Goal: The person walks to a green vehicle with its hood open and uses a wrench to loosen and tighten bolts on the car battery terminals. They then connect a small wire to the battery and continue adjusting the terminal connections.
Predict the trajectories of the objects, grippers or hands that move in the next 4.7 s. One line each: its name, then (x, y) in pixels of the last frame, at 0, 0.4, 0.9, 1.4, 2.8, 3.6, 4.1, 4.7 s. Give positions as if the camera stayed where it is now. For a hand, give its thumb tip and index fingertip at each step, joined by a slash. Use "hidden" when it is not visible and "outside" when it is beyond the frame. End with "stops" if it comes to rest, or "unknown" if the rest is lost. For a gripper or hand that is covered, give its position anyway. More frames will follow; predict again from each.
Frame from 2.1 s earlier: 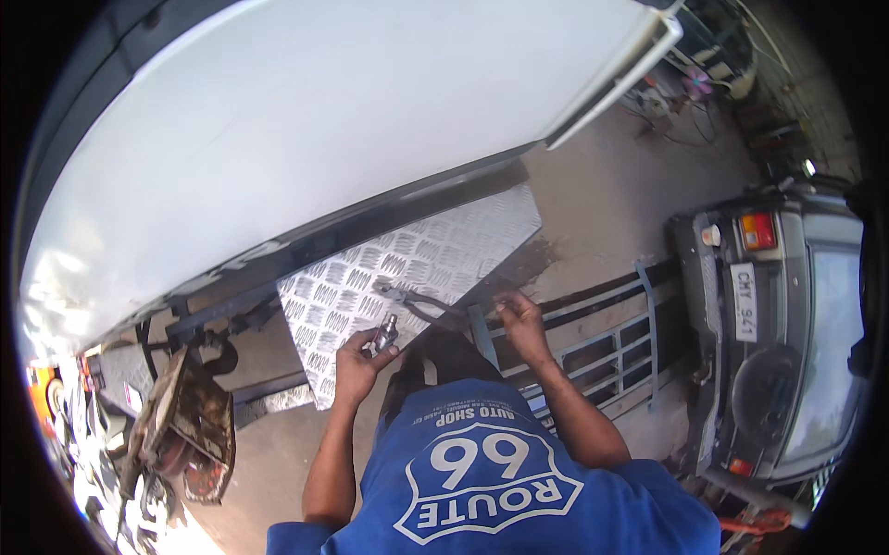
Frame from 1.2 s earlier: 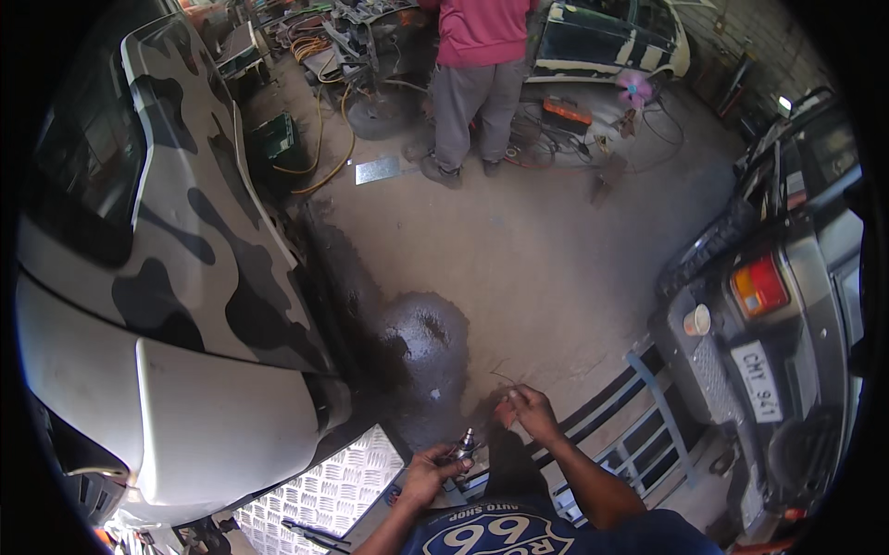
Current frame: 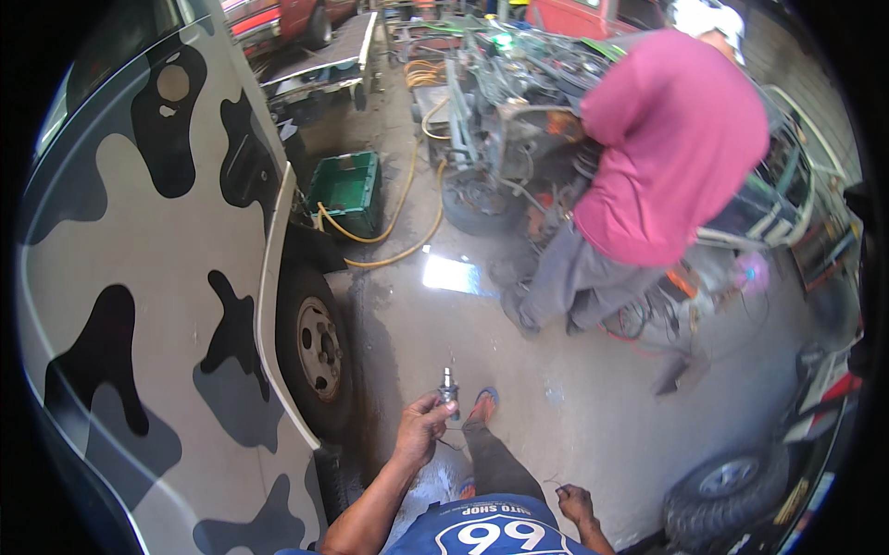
small cylindrical metal solenoid valve: (449, 391) (399, 287) (379, 136) (385, 90) (478, 150) (507, 308) (547, 450) (602, 540)
thin dark wire: (557, 483) (514, 388) (446, 243) (393, 136) (497, 176) (480, 360) (482, 487) outside
left hand: (452, 407)/(451, 399) (408, 293)/(406, 294) (380, 136)/(385, 140) (387, 90)/(389, 92) (463, 153)/(472, 161) (484, 303)/(489, 315) (521, 444)/(527, 451) (582, 538)/(589, 539)
right hand: (557, 488)/(558, 488) (512, 318)/(507, 318) (391, 184)/(384, 192) (399, 136)/(398, 142) (487, 160)/(503, 169) (482, 401)/(494, 401) (445, 514)/(447, 519) outside

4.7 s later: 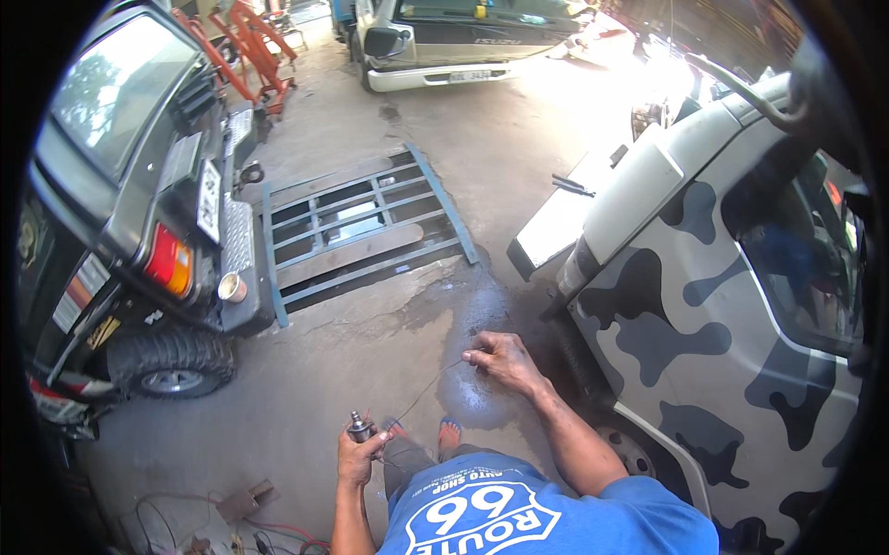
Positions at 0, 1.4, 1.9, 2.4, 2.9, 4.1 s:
small cylindrical metal solenoid valve: (360, 429) (380, 229) (410, 199) (455, 241) (491, 383) outside
dark metal pliers: (571, 185) (579, 184) (538, 196) (478, 228) (461, 488) hidden
thin dark wire: (439, 376) hidden hidden hidden (461, 421) outside
left hand: (387, 434)/(374, 428) (397, 228)/(393, 226) (419, 201)/(418, 196) (440, 246)/(448, 242) (468, 393)/(480, 393) outside
right hand: (465, 356)/(471, 356) (564, 210)/(582, 213) (529, 241)/(532, 242) (454, 272)/(466, 274) (449, 450)/(451, 457) outside

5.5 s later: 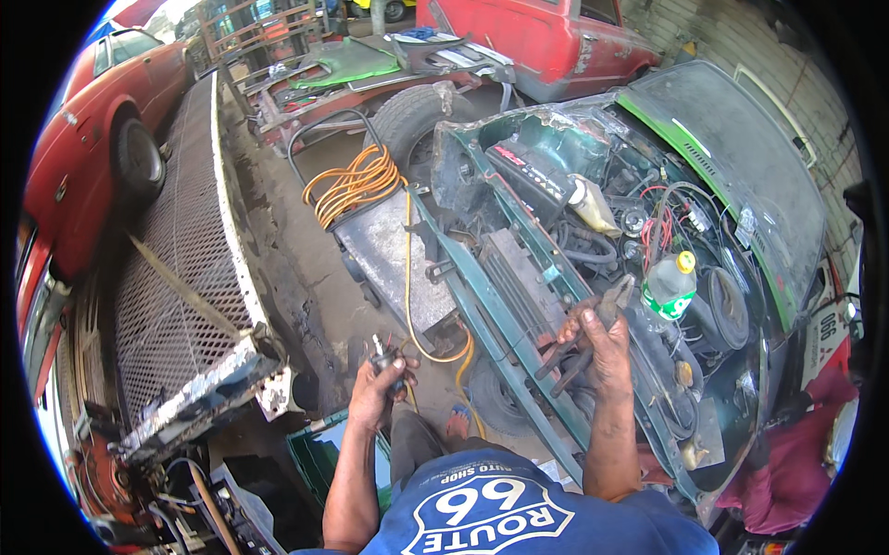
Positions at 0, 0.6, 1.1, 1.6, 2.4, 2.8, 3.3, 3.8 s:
small cylindrical metal solenoid valve: (382, 359) (489, 157) (537, 162) (529, 162) (540, 179) (540, 179) (540, 179) hidden
dark metal pliers: (594, 325) (584, 344) (599, 366) (575, 347) (562, 281) (558, 264) (578, 221) (588, 221)
thin dark wire: hidden (506, 293) hidden hidden hidden hidden (517, 220) (535, 223)
left hand: (402, 360)/(403, 355) (502, 167)/(494, 174) (539, 173)/(521, 165) (530, 166)/(514, 163) (529, 159)/(531, 152) (524, 168)/(533, 151) (551, 199)/(553, 197) (560, 190)/(556, 190)
right hand: (586, 311)/(579, 317) (578, 334)/(576, 346) (586, 359)/(581, 363) (569, 338)/(559, 344) (549, 273)/(541, 283) (541, 254)/(537, 267) (568, 206)/(565, 215) (590, 195)/(585, 199)

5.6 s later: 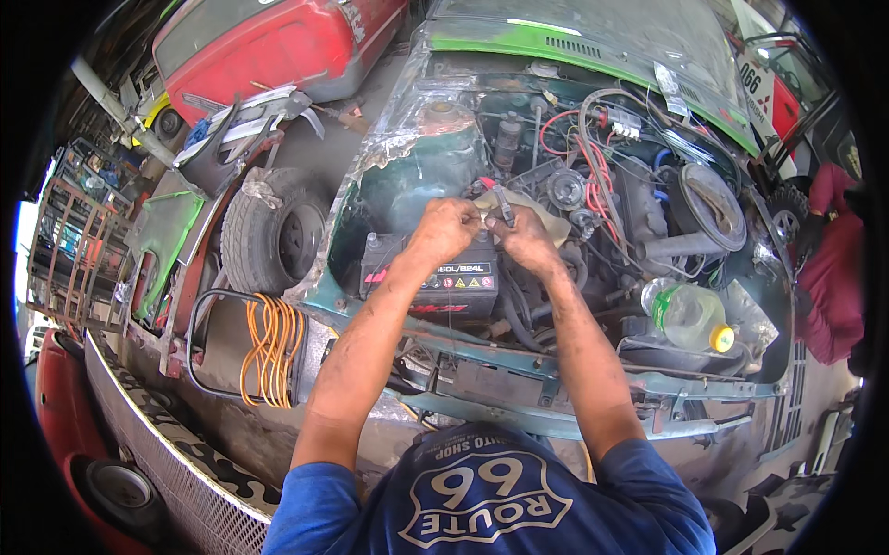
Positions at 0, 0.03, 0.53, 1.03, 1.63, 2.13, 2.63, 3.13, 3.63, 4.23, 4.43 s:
dark metal pliers: (507, 216) (508, 215) (518, 211) (513, 210) (512, 210) (511, 209) (528, 238) (545, 256) (515, 240) (514, 236) (510, 235)
thin dark wire: (442, 322) (442, 321) (438, 304) (433, 300) (432, 300) (424, 298) (435, 314) (437, 311) (438, 314) (433, 316) (429, 319)
right hand: (488, 220)/(489, 213) (490, 220)/(490, 213) (499, 215)/(499, 213) (496, 214)/(496, 210) (495, 212)/(497, 210) (495, 212)/(495, 211) (540, 193)/(527, 200) (551, 239)/(531, 231) (515, 276)/(514, 238) (518, 264)/(527, 239) (514, 261)/(527, 243)

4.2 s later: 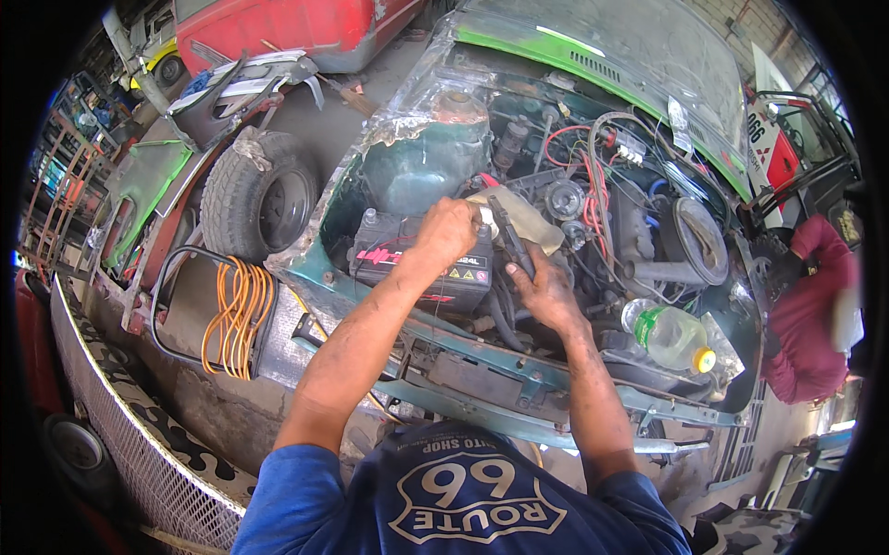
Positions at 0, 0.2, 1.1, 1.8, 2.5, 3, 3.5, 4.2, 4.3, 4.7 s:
dark metal pliers: (511, 240) (506, 238) (514, 226) (502, 241) (503, 239) (512, 245) (508, 256) (504, 255) (504, 258) (520, 257)

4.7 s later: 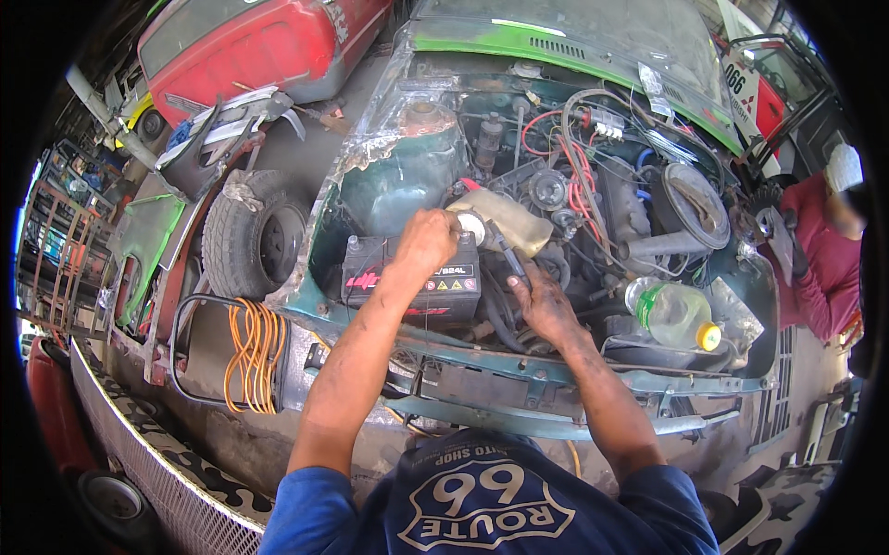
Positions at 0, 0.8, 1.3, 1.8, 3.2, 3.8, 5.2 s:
dark metal pliers: (510, 257) (517, 254) (514, 256) (497, 244) (499, 326) (479, 359) (479, 300)
thin dark wire: (426, 316) (427, 321) (426, 322) (430, 323) (464, 345) (415, 317) (450, 234)
left hand: (453, 236)/(454, 228) (452, 234)/(451, 228) (452, 233)/(450, 227) (452, 233)/(451, 228) (460, 351)/(460, 342) (404, 329)/(404, 324) (434, 238)/(429, 239)
right hand: (511, 281)/(519, 251) (518, 281)/(526, 253) (516, 281)/(524, 252) (502, 263)/(511, 233) (495, 348)/(498, 320) (485, 383)/(492, 340) (469, 249)/(461, 225)

